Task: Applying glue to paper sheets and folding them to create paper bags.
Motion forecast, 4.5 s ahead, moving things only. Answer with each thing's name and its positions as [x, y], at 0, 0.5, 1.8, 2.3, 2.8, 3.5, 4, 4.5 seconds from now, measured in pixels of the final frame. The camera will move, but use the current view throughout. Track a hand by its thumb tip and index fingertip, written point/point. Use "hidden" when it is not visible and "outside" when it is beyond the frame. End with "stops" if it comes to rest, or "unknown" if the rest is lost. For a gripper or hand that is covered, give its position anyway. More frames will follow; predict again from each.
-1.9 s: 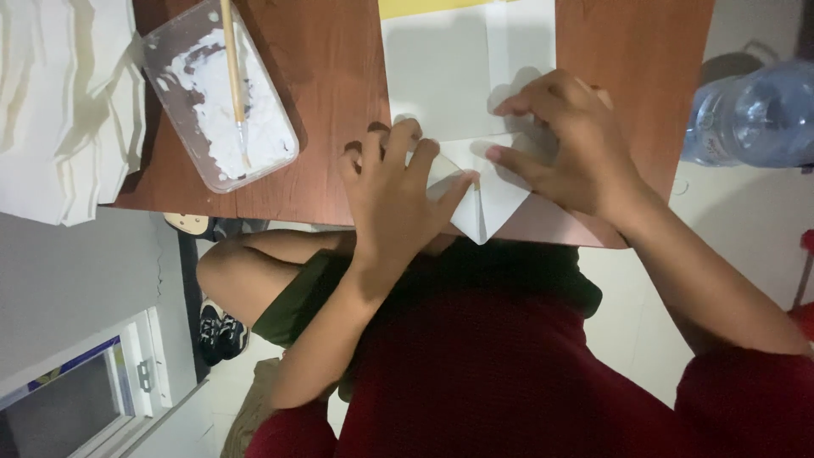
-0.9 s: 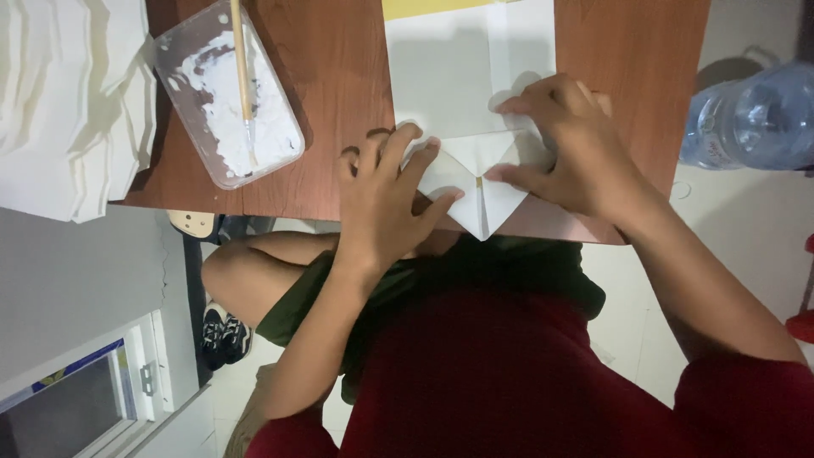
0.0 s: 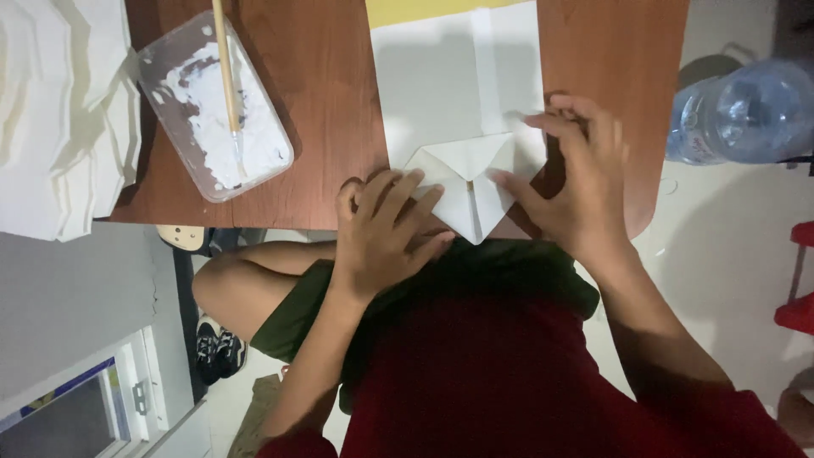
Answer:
wooden glue brush: [224, 53] [224, 53] [278, 136] [523, 82] [621, 289] [667, 245] [664, 305] [657, 258]
folded white paper bag: [460, 112] [461, 116] [424, 124] [424, 124] [463, 121] [468, 120] [470, 110] [465, 104]
left hand: [455, 228]/[440, 185] [448, 231]/[432, 187] [271, 210]/[205, 193] [338, 218]/[330, 201] [426, 193]/[442, 138] [431, 189]/[444, 133] stops
right hand: [500, 178]/[527, 122] [513, 183]/[532, 123] [299, 139]/[312, 133] [694, 39]/[648, 54] [658, 309]/[626, 282] [724, 246]/[701, 246] [685, 318]/[667, 297] [721, 293]/[696, 262]

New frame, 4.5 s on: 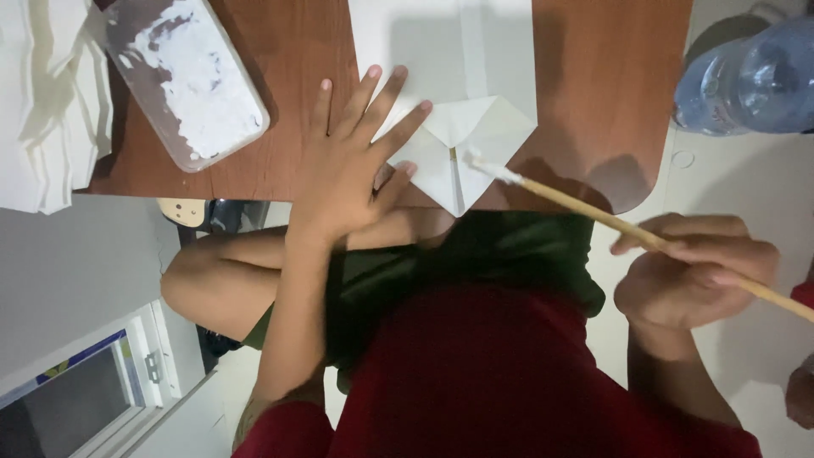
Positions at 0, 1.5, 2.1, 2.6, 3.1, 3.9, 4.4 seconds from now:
wooden glue brush: [649, 239] [636, 250] [635, 249] [621, 224] [608, 92] [211, 29] [211, 29]
folded white paper bag: [448, 76] [445, 69] [439, 76] [442, 78] [427, 98] [424, 124] [452, 96]
left hand: [416, 164]/[428, 103] [413, 161]/[428, 105] [411, 165]/[424, 107] [411, 166]/[425, 106] [410, 181]/[407, 140] [420, 214]/[402, 163] [439, 208]/[454, 163]
right hand: [711, 275]/[689, 243] [717, 272]/[694, 251] [686, 254]/[682, 226] [670, 243]/[660, 218] [729, 64]/[689, 82] [362, 0]/[377, 4] [491, 215]/[494, 176]

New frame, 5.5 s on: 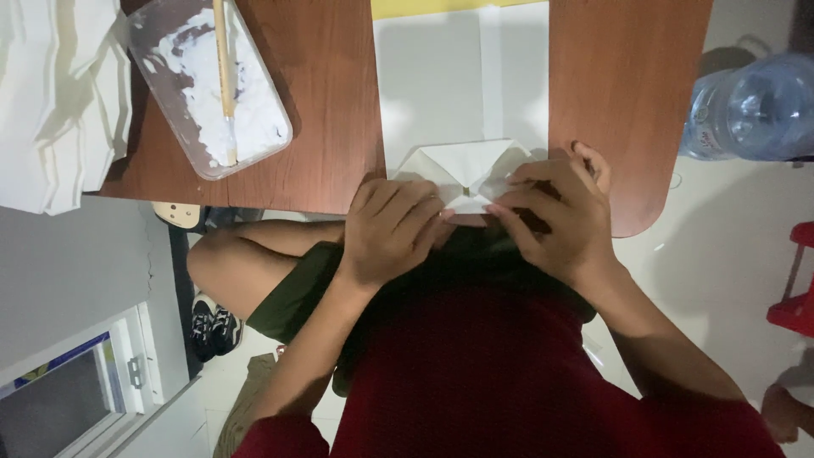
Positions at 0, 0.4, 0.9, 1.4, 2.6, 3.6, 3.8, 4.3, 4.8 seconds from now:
folded white paper bag: [464, 112] [470, 108] [468, 109] [471, 106] [482, 115] [509, 196] [517, 216] [394, 319] [476, 229]
yellow cardboard template: [445, 8] [445, 8] [445, 8] [445, 8] [445, 8] [492, 92] [454, 89] [74, 409] [20, 348]
left hand: [450, 207]/[439, 202] [453, 194]/[441, 198] [458, 194]/[456, 190] [465, 184]/[458, 184] [475, 223]/[478, 198] [457, 327]/[439, 279] [368, 328]/[377, 239] outside/[154, 404] outside
right hand: [493, 196]/[507, 203] [496, 185]/[512, 196] [496, 188]/[507, 184] [497, 177]/[509, 184] [510, 221]/[512, 203] [527, 284]/[524, 280] [546, 342]/[526, 322] [536, 423]/[517, 423] [569, 284]/[560, 256]

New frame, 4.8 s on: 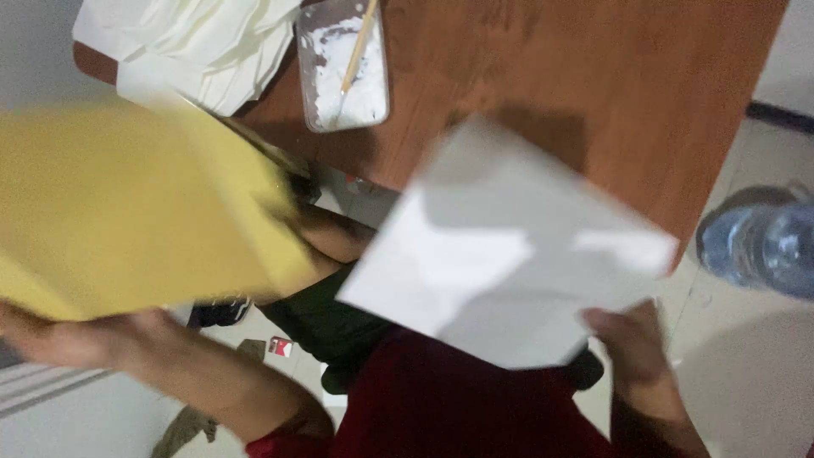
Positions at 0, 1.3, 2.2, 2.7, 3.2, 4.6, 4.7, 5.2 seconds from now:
folded white paper bag: [509, 254] [310, 59] outside stops
yellow cardboard template: [140, 210] [514, 105] [553, 120] [553, 120] [553, 120] [553, 120] [531, 162] [568, 147]
white paper sheet: hidden outside outside outside outside outside outside [285, 305]
left hand: [14, 315]/[11, 264] [287, 166]/[299, 171] outside outside outside outside outside [274, 453]/[278, 436]
right hand: [582, 317]/[578, 293] [497, 173]/[498, 167] [627, 132]/[634, 120] [701, 193]/[706, 189] [703, 199]/[715, 194] [675, 141]/[688, 122] [659, 120]/[674, 98] [625, 154]/[697, 125]

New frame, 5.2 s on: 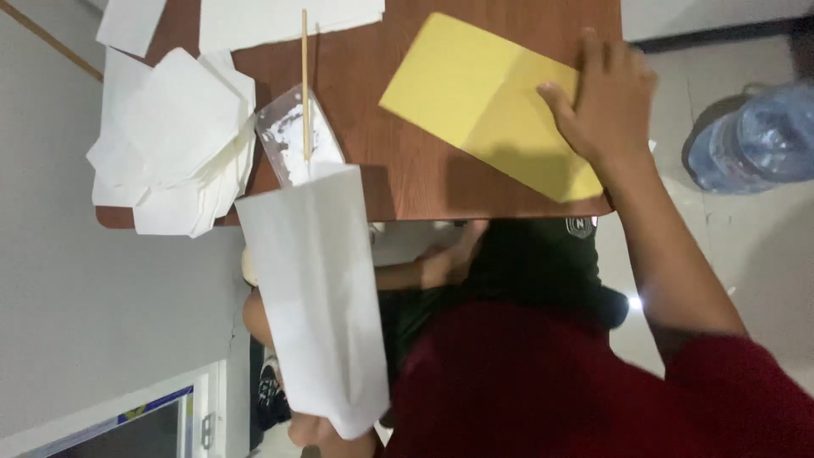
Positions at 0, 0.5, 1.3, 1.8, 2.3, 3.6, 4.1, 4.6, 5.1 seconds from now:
yellow cardboard template: [502, 108] [572, 135] [689, 48] [570, 73] [526, 25] [478, 40] [473, 38] [466, 32] [464, 31]
white paper sheet: [318, 295] [411, 198] [493, 133] [424, 120] [429, 111] [437, 116] stops
left hand: [352, 432]/[351, 417] [486, 174]/[491, 164] [527, 154]/[531, 121] [536, 147]/[547, 92] [460, 142]/[458, 102] [465, 169]/[441, 124] [465, 171]/[443, 128] [459, 168]/[447, 131] [456, 170]/[442, 131]
right hand: [541, 90]/[582, 46] [666, 138]/[672, 134] [749, 99]/[757, 98] [688, 82]/[695, 70] [604, 85]/[608, 88] [508, 167]/[508, 129] [510, 158]/[504, 130] [514, 153]/[502, 120] [515, 148]/[513, 112]

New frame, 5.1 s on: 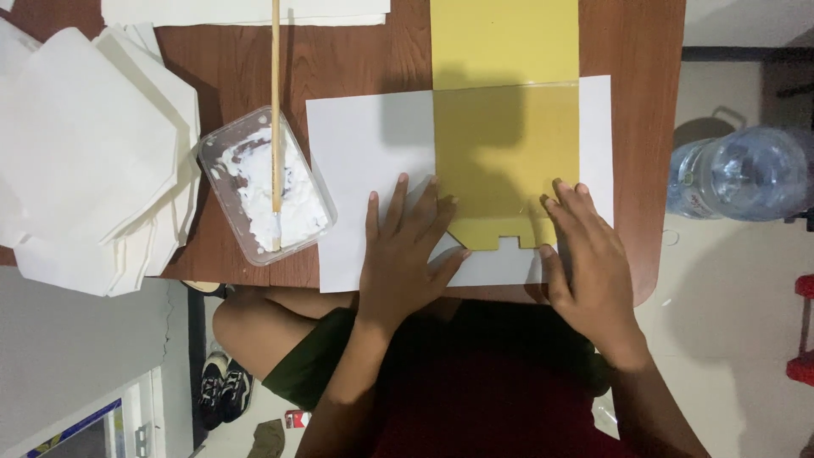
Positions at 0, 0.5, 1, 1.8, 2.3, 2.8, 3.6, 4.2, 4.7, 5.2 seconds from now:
yellow cardboard template: [506, 93] [502, 91] [498, 91] [492, 90] [498, 86] [523, 114] [513, 75] stops
white paper sheet: [452, 186] [452, 186] [452, 186] [452, 186] [452, 186] [477, 210] [546, 194] [522, 197] [521, 196] [525, 204]
left hand: [469, 251]/[456, 201] [467, 249]/[455, 201] [465, 245]/[453, 194] [467, 247]/[446, 198] [394, 261]/[375, 247] [371, 295]/[331, 292] [565, 290]/[605, 267] [513, 242]/[527, 184] [502, 252]/[515, 177] [498, 227]/[514, 166]
right hand: [544, 245]/[548, 200] [550, 242]/[542, 200] [548, 244]/[535, 207] [543, 246]/[534, 203] [537, 252]/[540, 204] [561, 262]/[563, 232] [571, 270]/[587, 214] [581, 259]/[567, 215] [582, 254]/[589, 211] [566, 251]/[579, 220]

